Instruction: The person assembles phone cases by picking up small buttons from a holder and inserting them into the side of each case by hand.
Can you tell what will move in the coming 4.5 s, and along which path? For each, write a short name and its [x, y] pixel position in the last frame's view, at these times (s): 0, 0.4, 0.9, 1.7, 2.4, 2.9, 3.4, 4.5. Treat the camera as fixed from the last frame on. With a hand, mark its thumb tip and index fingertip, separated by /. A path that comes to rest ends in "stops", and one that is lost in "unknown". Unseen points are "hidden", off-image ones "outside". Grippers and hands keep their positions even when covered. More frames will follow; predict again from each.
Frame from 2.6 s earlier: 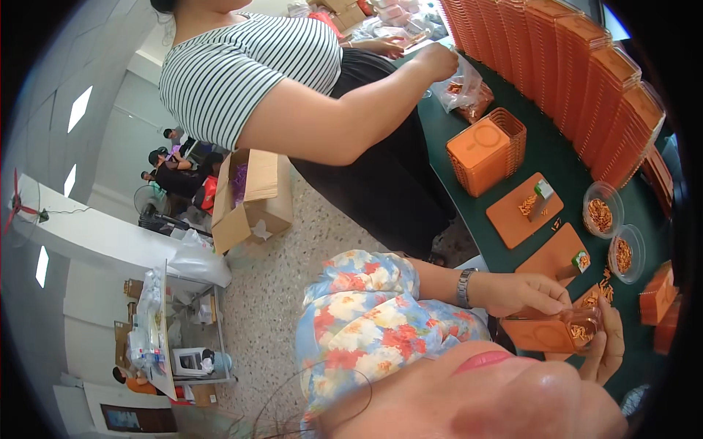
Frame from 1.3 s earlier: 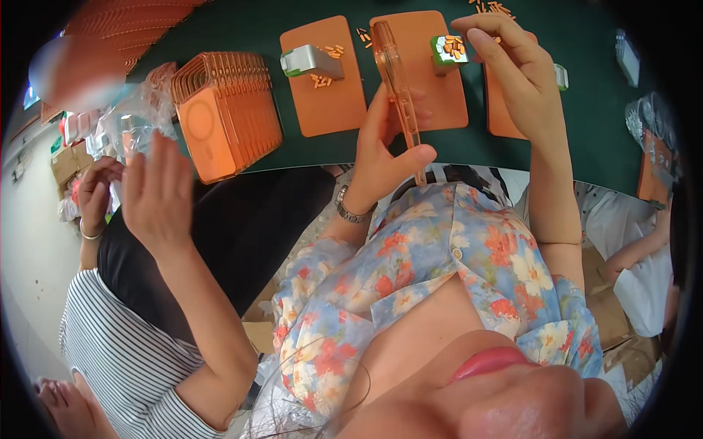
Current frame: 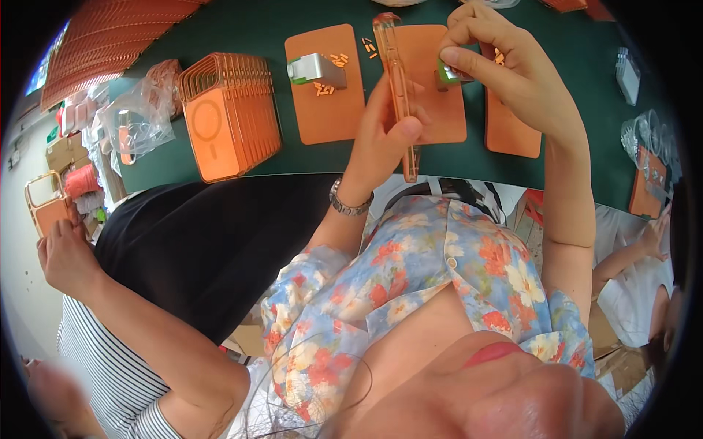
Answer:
clear orange phone case: [400, 97] [423, 87] [456, 102] [437, 94] [351, 137] [371, 119] [391, 101] [380, 104]
left hand: [417, 118]/[406, 73] [433, 105]/[422, 69] [479, 127]/[457, 84] [464, 162]/[433, 94] [397, 178]/[334, 94] unknown
right hand: [454, 53]/[465, 51] [449, 34]/[450, 37] [450, 19]/[420, 23] [528, 2]/outside outside outside outside outside

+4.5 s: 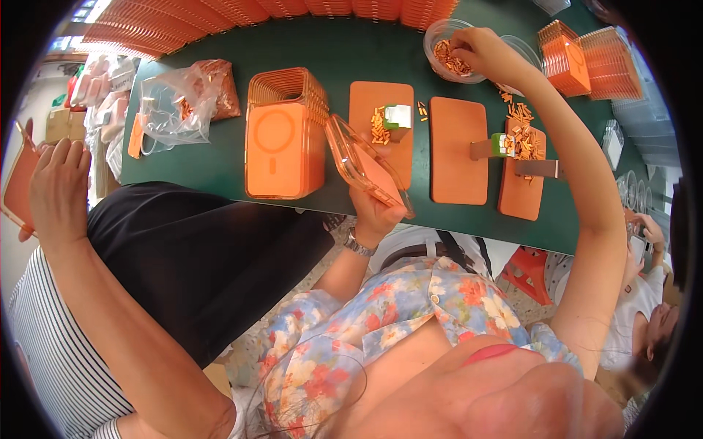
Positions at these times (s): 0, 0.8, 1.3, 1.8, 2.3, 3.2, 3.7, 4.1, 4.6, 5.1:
clear orange phone case: [367, 167] [366, 140] [371, 150] [397, 156] [362, 150] [405, 145] [416, 170] [409, 158] [343, 227] [347, 260]
left hand: [405, 212]/[363, 148] [399, 209]/[374, 91] [411, 249]/[377, 97] [388, 240]/[358, 122] [429, 212]/[398, 138] [408, 158]/[407, 137] [427, 191]/[419, 160] [416, 162]/[415, 157] [173, 126]/[170, 126] [120, 168]/[121, 167]
right hand: [457, 51]/[458, 47] [413, 105]/[407, 96] [422, 116]/[416, 108] [434, 101]/[423, 97] [430, 94]/[421, 98] [432, 74]/[426, 93] [432, 107]/[406, 129] [440, 83]/[399, 114] [413, 108]/[405, 98] [399, 137]/[400, 129]

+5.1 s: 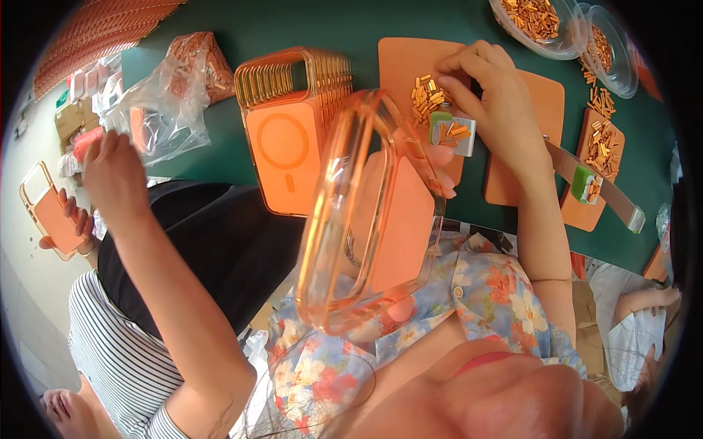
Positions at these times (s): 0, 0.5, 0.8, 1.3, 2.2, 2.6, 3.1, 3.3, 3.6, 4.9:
clear orange phone case: [376, 214] [380, 176] [403, 120] [431, 104] [450, 112] [410, 80] [252, 138] [207, 115] [216, 94] [356, 95]
left hand: [117, 141]/[116, 141] [372, 178]/[384, 119] [397, 179]/[397, 93] [419, 147]/[427, 93] [457, 132]/[443, 84] [422, 105]/[392, 60] [182, 225]/[249, 94] [223, 128]/[169, 104] [248, 98]/[180, 85] unknown
right hand: [448, 80]/[449, 70] [448, 34]/[447, 24] [469, 31]/[465, 30] [452, 61]/[454, 58] [456, 31]/[443, 31] outside/[405, 9] [442, 203]/[421, 174] [414, 212]/[420, 192] [384, 202]/[394, 191] [325, 172]/[318, 164]

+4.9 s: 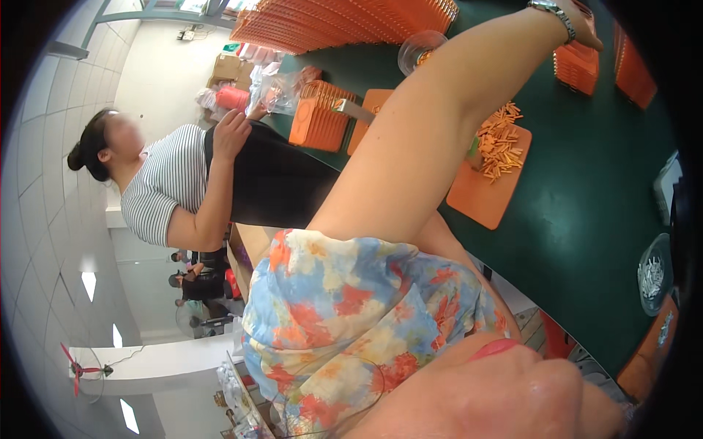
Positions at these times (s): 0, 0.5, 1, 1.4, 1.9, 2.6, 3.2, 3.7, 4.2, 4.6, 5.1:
clear orange phone case: [582, 46] [278, 112] [445, 181] [475, 191] [501, 209] [512, 200] [517, 211] [511, 211] [502, 189] [446, 186] [462, 203]
right hand: [394, 216]/[392, 209] [426, 241]/[432, 239] [517, 150]/[521, 141] [532, 168]/[531, 161] [528, 161]/[534, 169] [526, 148]/[530, 160] [534, 144]/[522, 158] [521, 144]/[505, 158] [527, 121]/[501, 143] [544, 159]/[540, 156] [532, 189]/[530, 177]

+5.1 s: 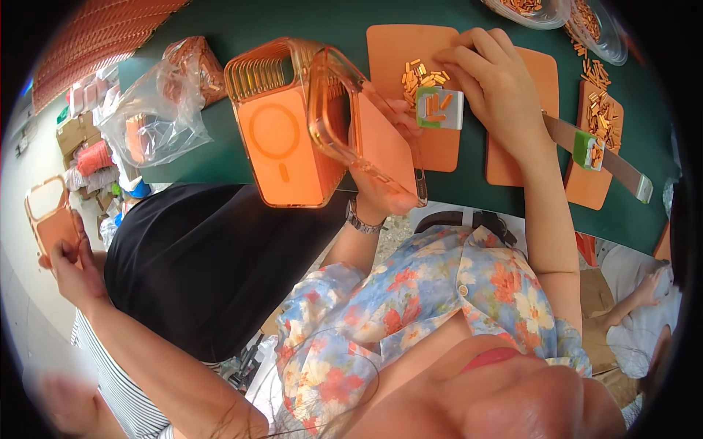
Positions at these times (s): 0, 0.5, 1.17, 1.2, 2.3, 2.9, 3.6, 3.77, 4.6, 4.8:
clear orange phone case: [368, 132] [374, 94] [419, 80] [427, 79] [393, 104] [392, 113] [375, 104] [368, 101] [335, 87] [335, 86]
left hand: [416, 209]/[363, 84] [413, 145]/[369, 64] [429, 104]/[426, 73] [433, 101]/[431, 72] [439, 159]/[355, 61] [423, 165]/[353, 78] [394, 129]/[355, 72] [387, 126]/[349, 71] [354, 107]/[311, 63] [353, 106]/[312, 62]
right hand: [452, 66]/[443, 52] [451, 32]/[453, 32] [436, 6]/[448, 13] [440, 8]/[447, 16] [441, 89]/[417, 91] [422, 122]/[412, 127] [393, 105]/[386, 114] [387, 104]/[377, 113] [351, 94]/[344, 97] [351, 93]/[344, 96]

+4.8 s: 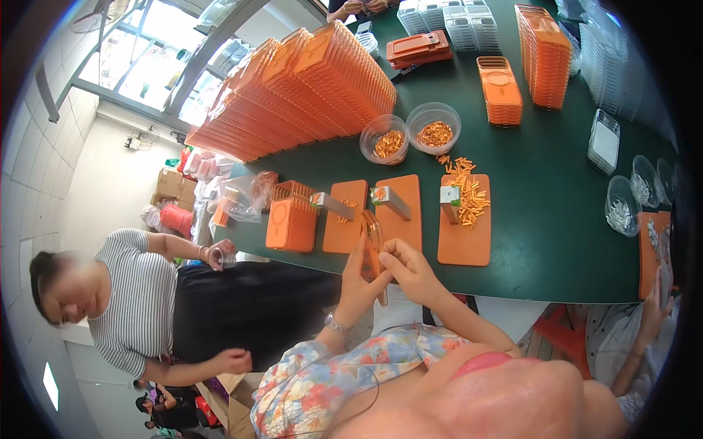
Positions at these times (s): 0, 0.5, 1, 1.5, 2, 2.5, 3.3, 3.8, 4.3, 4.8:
clear orange phone case: [375, 255] [407, 264] [480, 262] [480, 258] [469, 249] [474, 242] [470, 259] [420, 303] [456, 312] [448, 320]
left hand: [389, 275]/[362, 235] [425, 292]/[401, 239] [495, 306]/[475, 234] [497, 295]/[471, 226] [479, 271]/[467, 220] [480, 257]/[478, 223] [474, 233]/[478, 235] [351, 294]/[464, 297] [450, 380]/[460, 291] [442, 384]/[471, 298]
right hand: [383, 258]/[379, 261] [446, 254]/[439, 243] [514, 176]/[524, 176] [525, 151]/[515, 162] [471, 178]/[489, 179] [475, 155]/[492, 167] [451, 137]/[433, 149] [476, 273]/[411, 212] [536, 235]/[517, 216] [519, 189]/[523, 189]

